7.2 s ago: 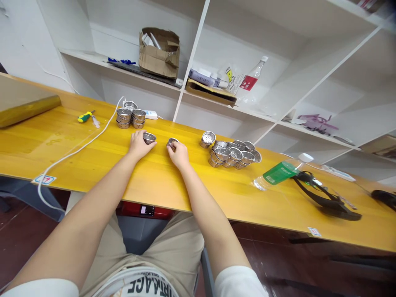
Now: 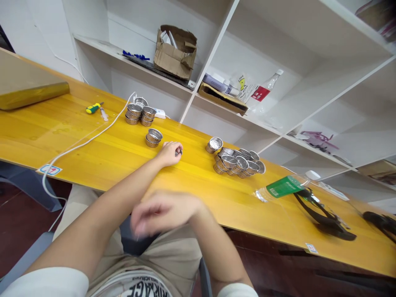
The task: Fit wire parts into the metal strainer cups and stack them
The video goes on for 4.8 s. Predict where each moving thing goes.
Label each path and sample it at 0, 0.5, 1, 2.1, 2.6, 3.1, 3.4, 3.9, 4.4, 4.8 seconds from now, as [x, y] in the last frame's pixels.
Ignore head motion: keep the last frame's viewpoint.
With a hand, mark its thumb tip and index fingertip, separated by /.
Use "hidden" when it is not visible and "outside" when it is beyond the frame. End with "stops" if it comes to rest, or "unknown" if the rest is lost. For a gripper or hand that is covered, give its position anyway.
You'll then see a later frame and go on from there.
perforated metal strainer cup: [154, 135] [154, 135] [154, 135] [154, 135] [154, 135] [154, 135] [154, 135] [158, 136] [166, 134] [177, 145]
left hand: [178, 155]/[181, 151] [176, 151]/[177, 146] [180, 156]/[179, 146] [180, 161]/[181, 149] [182, 161]/[180, 151] [182, 157]/[175, 144] [180, 154]/[174, 143] [166, 138]/[159, 127] [169, 141]/[166, 127] [177, 151]/[181, 134]
right hand: [134, 226]/[137, 225] [176, 144]/[173, 151] [175, 145]/[175, 149] unknown

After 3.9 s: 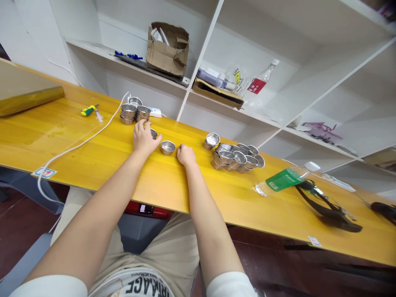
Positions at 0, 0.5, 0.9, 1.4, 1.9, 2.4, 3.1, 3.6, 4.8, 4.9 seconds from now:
perforated metal strainer cup: [153, 134] [161, 133] [173, 142] [169, 145] [172, 140] [168, 138] [169, 144] [169, 144] [167, 139] [165, 140]
perforated metal strainer cup: [147, 139] [147, 139] [147, 139] [147, 139] [147, 139] [147, 139] [151, 138] [154, 137] [157, 129] [157, 129]
left hand: [161, 136]/[154, 125] [164, 139]/[160, 125] [173, 148]/[175, 131] [171, 147]/[174, 134] [171, 147]/[174, 133] [174, 145]/[167, 130] [165, 136]/[160, 124] [157, 142]/[154, 132] [160, 134]/[156, 118] [161, 135]/[157, 118]
right hand: [179, 148]/[178, 149] [186, 141]/[183, 136] [174, 139]/[175, 136] [171, 133]/[172, 143] [177, 128]/[181, 142] [190, 134]/[185, 140] [178, 148]/[176, 151] [183, 142]/[180, 145] [162, 145]/[160, 142] [165, 144]/[162, 137]

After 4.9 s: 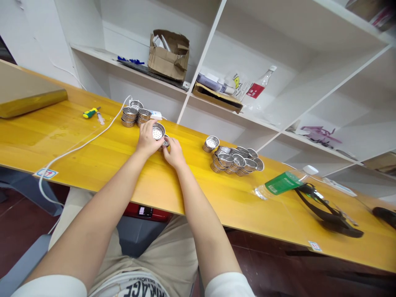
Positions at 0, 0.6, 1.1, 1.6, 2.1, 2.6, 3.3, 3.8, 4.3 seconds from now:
perforated metal strainer cup: [165, 143] [160, 138] [160, 138] [160, 138] hidden hidden [163, 142] [163, 142] [158, 138]
perforated metal strainer cup: [158, 132] [173, 147] [169, 146] [169, 144] [164, 137] [164, 134] [164, 137] [163, 138] [158, 134]
left hand: [161, 137]/[158, 121] [174, 154]/[181, 137] [171, 150]/[174, 133] [171, 152]/[174, 132] [170, 142]/[163, 126] [170, 140]/[163, 126] [168, 144]/[163, 129] [168, 145]/[163, 130] [163, 141]/[156, 126]
right hand: [166, 146]/[162, 139] [175, 141]/[175, 139] [172, 143]/[169, 143] [167, 142]/[173, 152] [199, 131]/[192, 139] [185, 143]/[181, 146] [181, 149]/[178, 151] stops

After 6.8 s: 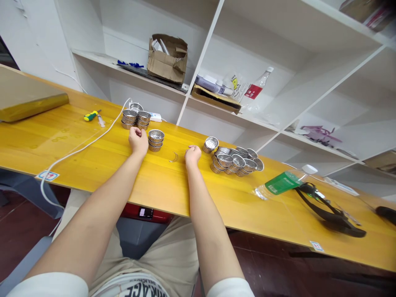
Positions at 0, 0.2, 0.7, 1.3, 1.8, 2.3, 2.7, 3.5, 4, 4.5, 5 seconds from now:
perforated metal strainer cup: [156, 136] [156, 136] [156, 135] [156, 136] [156, 135] [154, 135] [154, 134] [167, 143] stops
left hand: [142, 130]/[140, 133] [142, 129]/[140, 130] [162, 141]/[152, 129] [162, 141]/[152, 129] [161, 140]/[152, 129] [161, 141]/[151, 130] [161, 140]/[150, 127] [170, 150]/[168, 134] [173, 148]/[169, 135] stops
right hand: [192, 149]/[188, 146] [191, 149]/[186, 147] [182, 149]/[183, 151] [180, 156]/[181, 157] [180, 158]/[181, 157] [185, 148]/[184, 147] [184, 142]/[184, 141] [193, 134]/[186, 141] [183, 136]/[182, 149] [181, 146]/[179, 151] [185, 140]/[182, 147]

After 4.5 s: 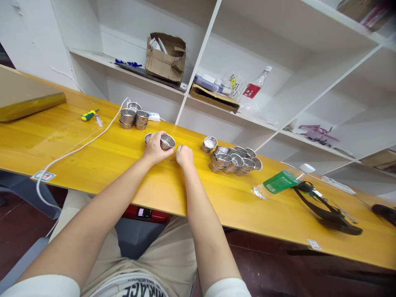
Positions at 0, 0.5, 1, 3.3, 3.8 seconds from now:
right hand: [180, 145]/[177, 151] [183, 140]/[181, 147] [184, 132]/[184, 141] [133, 199]/[130, 203] unknown

